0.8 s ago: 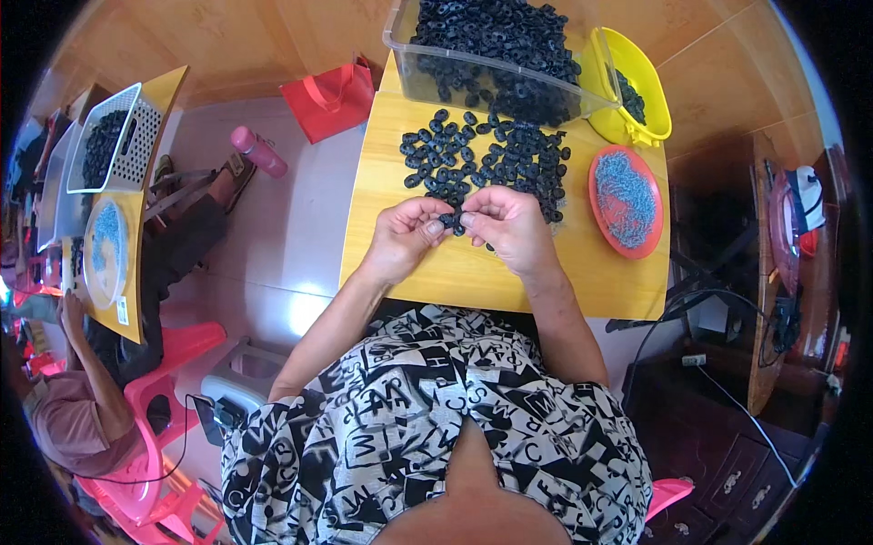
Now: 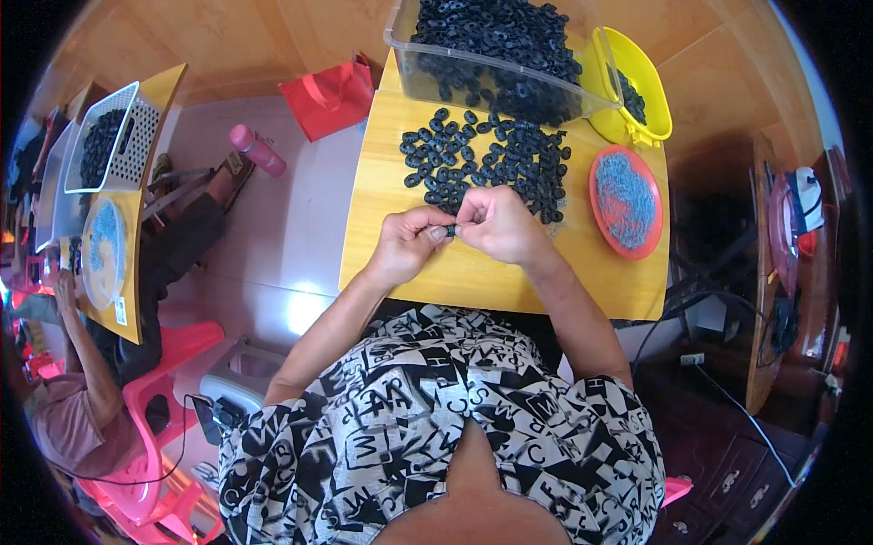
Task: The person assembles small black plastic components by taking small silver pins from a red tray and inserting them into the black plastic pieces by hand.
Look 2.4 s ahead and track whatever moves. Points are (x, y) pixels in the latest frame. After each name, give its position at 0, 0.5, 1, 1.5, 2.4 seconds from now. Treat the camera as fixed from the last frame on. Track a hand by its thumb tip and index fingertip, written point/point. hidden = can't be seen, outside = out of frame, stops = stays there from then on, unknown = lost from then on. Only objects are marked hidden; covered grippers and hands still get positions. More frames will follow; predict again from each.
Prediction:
small black oval plastic piece: (450, 230) (450, 236) (529, 193) hidden hidden
left hand: (445, 231)/(456, 226) (445, 234)/(455, 231) (451, 234)/(453, 201) (446, 231)/(449, 215) (450, 225)/(458, 213)
right hand: (457, 230)/(462, 230) (456, 235)/(458, 238) (547, 195)/(540, 198) (628, 170)/(630, 165) (611, 196)/(611, 183)

